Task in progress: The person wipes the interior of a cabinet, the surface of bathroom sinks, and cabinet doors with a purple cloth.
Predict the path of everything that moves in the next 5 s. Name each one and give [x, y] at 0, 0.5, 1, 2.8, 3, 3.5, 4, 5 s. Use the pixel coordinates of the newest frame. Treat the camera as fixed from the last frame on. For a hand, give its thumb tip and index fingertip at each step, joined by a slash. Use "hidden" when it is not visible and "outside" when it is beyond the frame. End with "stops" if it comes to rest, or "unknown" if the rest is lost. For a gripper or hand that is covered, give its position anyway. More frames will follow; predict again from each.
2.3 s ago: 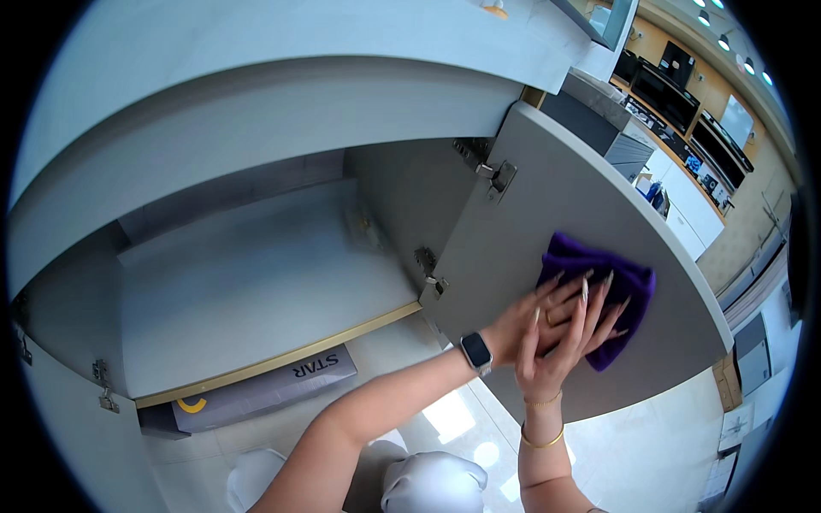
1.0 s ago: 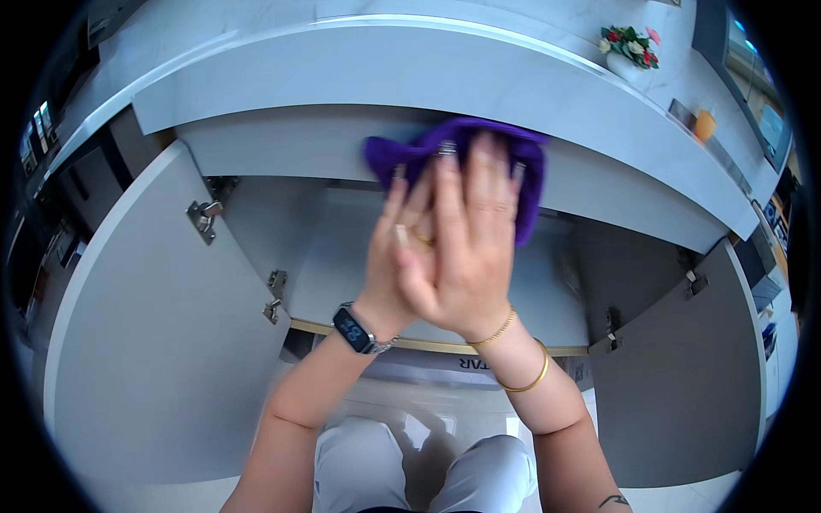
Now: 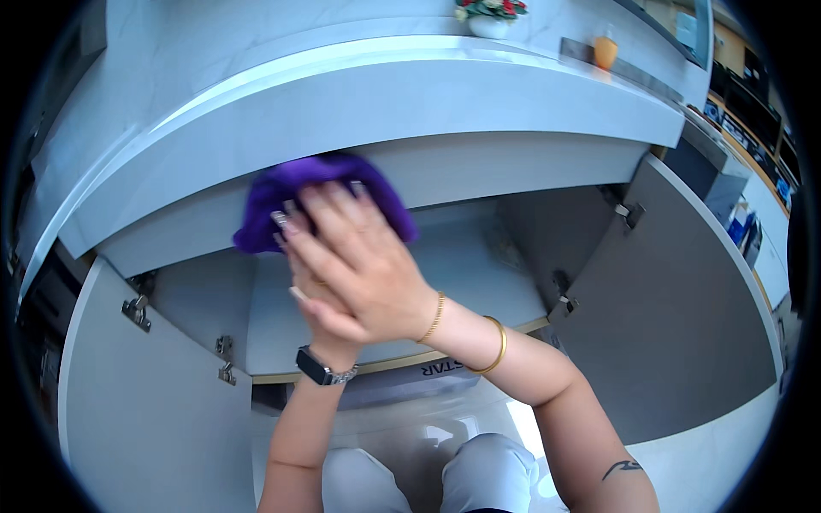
purple cloth: [321, 199] [614, 162] [503, 189] [601, 114] [405, 85] [94, 192] [130, 161] [614, 166]
left hand: [366, 257]/[338, 205] [596, 217]/[611, 183] [492, 264]/[513, 217] [564, 162]/[602, 121] [444, 190]/[446, 110] [172, 240]/[151, 209] [231, 218]/[208, 186] [579, 213]/[596, 183]
right hand: [309, 298]/[293, 221] [613, 199]/[622, 163] [456, 272]/[485, 203] [578, 171]/[609, 111] [350, 196]/[356, 85] [100, 282]/[69, 251] [147, 268]/[94, 235] [600, 197]/[625, 163]

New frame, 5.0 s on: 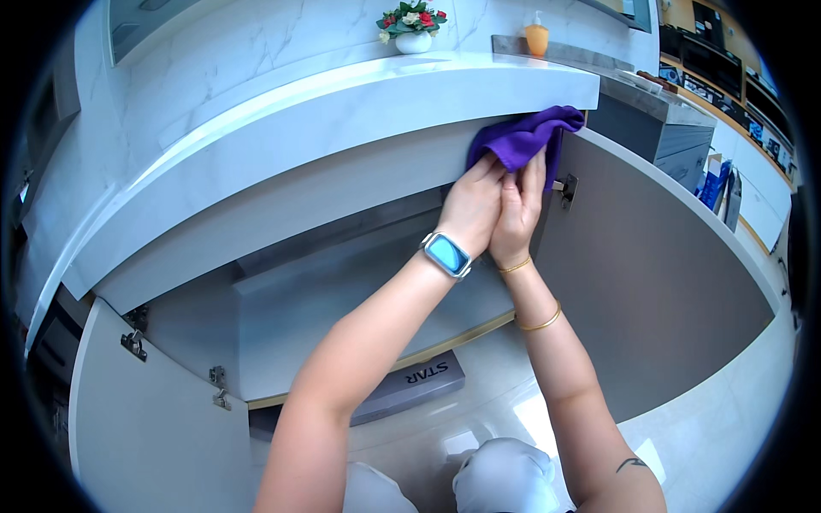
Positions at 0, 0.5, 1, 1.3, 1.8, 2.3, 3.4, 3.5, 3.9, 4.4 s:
purple cloth: [526, 141] [269, 221] [127, 306] [194, 260] [303, 332] [336, 325] [350, 305] [362, 297] [457, 304] [329, 342]
left hand: [505, 196]/[517, 163] [300, 272]/[281, 242] [216, 318]/[196, 304] [247, 321]/[224, 305] [332, 345]/[316, 319] [349, 353]/[336, 329] [346, 330]/[328, 307] [355, 323]/[340, 299] [448, 332]/[443, 304] [329, 364]/[313, 351]
right hand: [511, 174]/[531, 135] [259, 291]/[237, 235] [157, 343]/[130, 313] [207, 337]/[180, 291] [306, 376]/[285, 352] [335, 343]/[339, 326] [323, 322]/[332, 302] [335, 313]/[344, 293] [439, 327]/[445, 303] [321, 361]/[316, 344]

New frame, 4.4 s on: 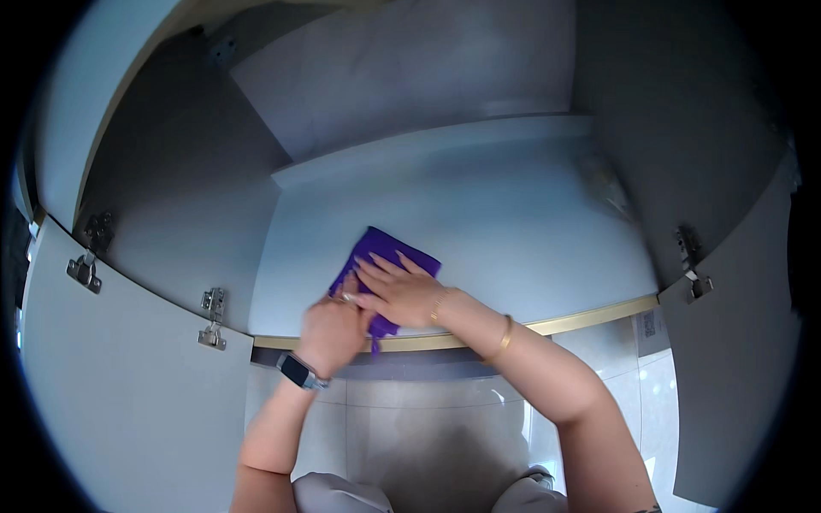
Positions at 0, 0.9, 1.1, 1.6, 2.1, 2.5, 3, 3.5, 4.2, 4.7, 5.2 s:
purple cloth: [382, 272] [431, 168] [499, 169] [559, 253] [483, 293] [504, 291] [617, 277] [592, 289] [353, 322] [297, 311] [357, 318]
left hand: [374, 306]/[356, 280] [409, 188]/[404, 171] [478, 185]/[473, 164] [532, 268]/[530, 236] [449, 324]/[444, 288] [465, 320]/[466, 285] [591, 291]/[597, 260] [560, 312]/[567, 277] [329, 345]/[317, 321] [282, 331]/[268, 317] [339, 337]/[324, 313]
right hand: [362, 300]/[364, 269] [408, 172]/[420, 154] [482, 174]/[491, 154] [538, 261]/[560, 225] [454, 313]/[476, 267] [471, 312]/[500, 268] [601, 281]/[624, 253] [570, 299]/[599, 265] [341, 342]/[344, 300] [287, 328]/[285, 294] [353, 338]/[341, 302]

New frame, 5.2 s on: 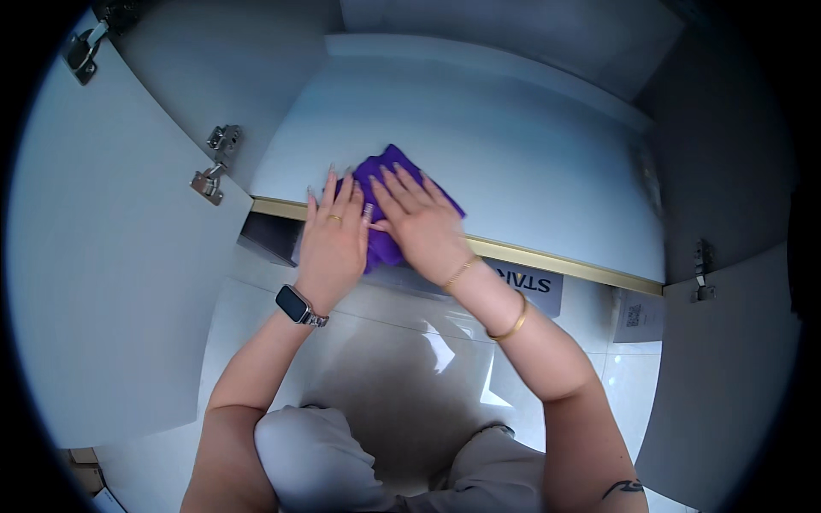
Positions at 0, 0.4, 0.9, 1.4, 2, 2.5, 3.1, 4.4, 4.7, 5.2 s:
purple cloth: [391, 203] [540, 228] [645, 269] [628, 266] [422, 223] [317, 202] [546, 236] [603, 260] [645, 268] [620, 270]
left hand: [364, 219]/[355, 187] [534, 271]/[522, 216] [624, 289]/[642, 258] [600, 294]/[623, 271] [394, 259]/[417, 223] [325, 244]/[310, 204] [525, 273]/[551, 236] [577, 288]/[602, 277] [618, 292]/[642, 278] [596, 306]/[611, 293]
right hand: [379, 224]/[378, 179] [537, 258]/[548, 211] [624, 298]/[650, 280] [597, 300]/[628, 280] [438, 288]/[432, 240] [323, 262]/[313, 217] [537, 288]/[563, 249] [583, 310]/[619, 273] [622, 299]/[656, 270] [605, 310]/[630, 281]

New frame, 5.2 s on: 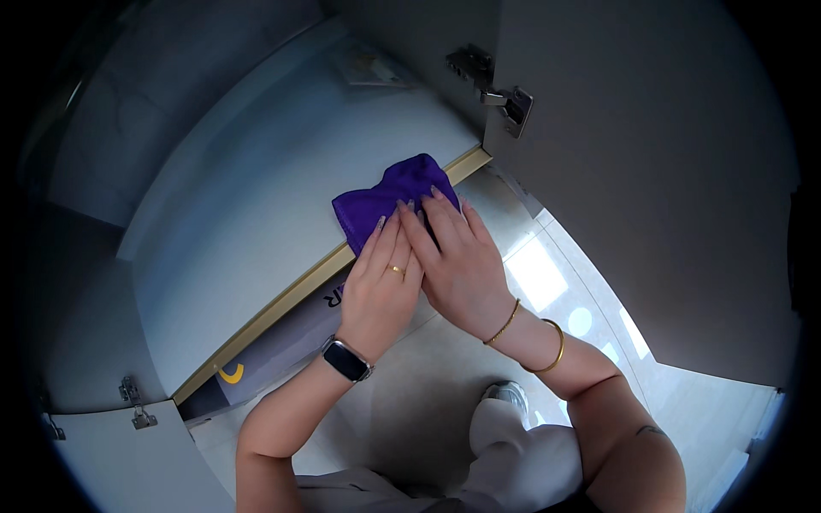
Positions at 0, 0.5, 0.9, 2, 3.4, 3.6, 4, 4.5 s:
purple cloth: [395, 203] [425, 174] [288, 270] [272, 146] [258, 313] [259, 314] [253, 323] [232, 347]
left hand: [409, 261]/[413, 231] [435, 234]/[446, 195] [261, 302]/[256, 268] [297, 173]/[280, 133] [280, 349]/[267, 319] [282, 350]/[271, 319] [272, 356]/[264, 325] [254, 372]/[233, 347]
right hand: [424, 254]/[411, 204] [449, 222]/[440, 174] [340, 329]/[309, 280] [230, 188]/[245, 149] [285, 404]/[244, 357] [288, 403]/[248, 358] [286, 383]/[251, 335] [271, 382]/[239, 341]

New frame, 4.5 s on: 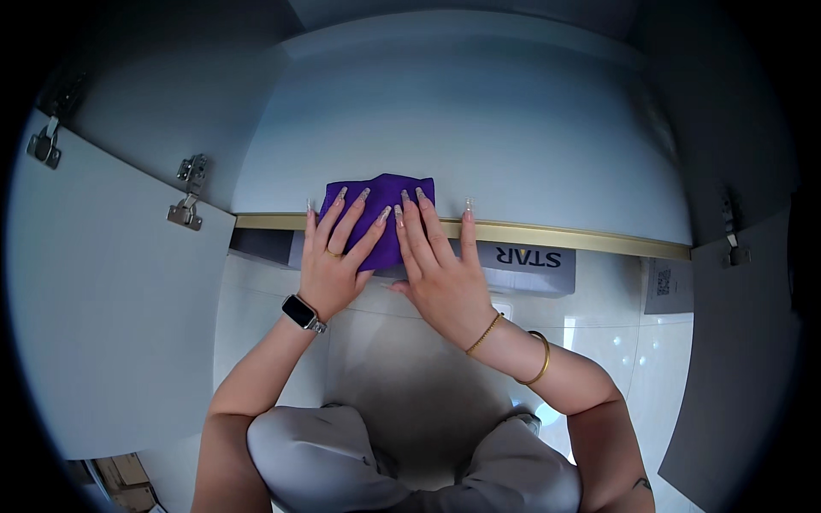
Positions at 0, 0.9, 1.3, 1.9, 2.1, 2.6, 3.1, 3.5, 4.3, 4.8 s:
purple cloth: [380, 218] [386, 208] [584, 224] [524, 222] [424, 211] [293, 213] [307, 314] hidden hidden hidden
grey cabinet door: [109, 301] [109, 301] [109, 301] [109, 301] [109, 301] [109, 301] [109, 301] [109, 301] [57, 280] hidden
left hand: [368, 257]/[385, 220] [365, 231]/[387, 211] [568, 251]/[599, 227] [519, 251]/[546, 220] [398, 245]/[427, 213] [295, 248]/[292, 211] [267, 294]/[275, 282] unknown
right hand: [395, 282]/[405, 221] [422, 261]/[416, 213] [586, 273]/[613, 231] [543, 274]/[563, 228] [450, 264]/[450, 216] [319, 237]/[303, 201] [321, 330]/[309, 261] unknown

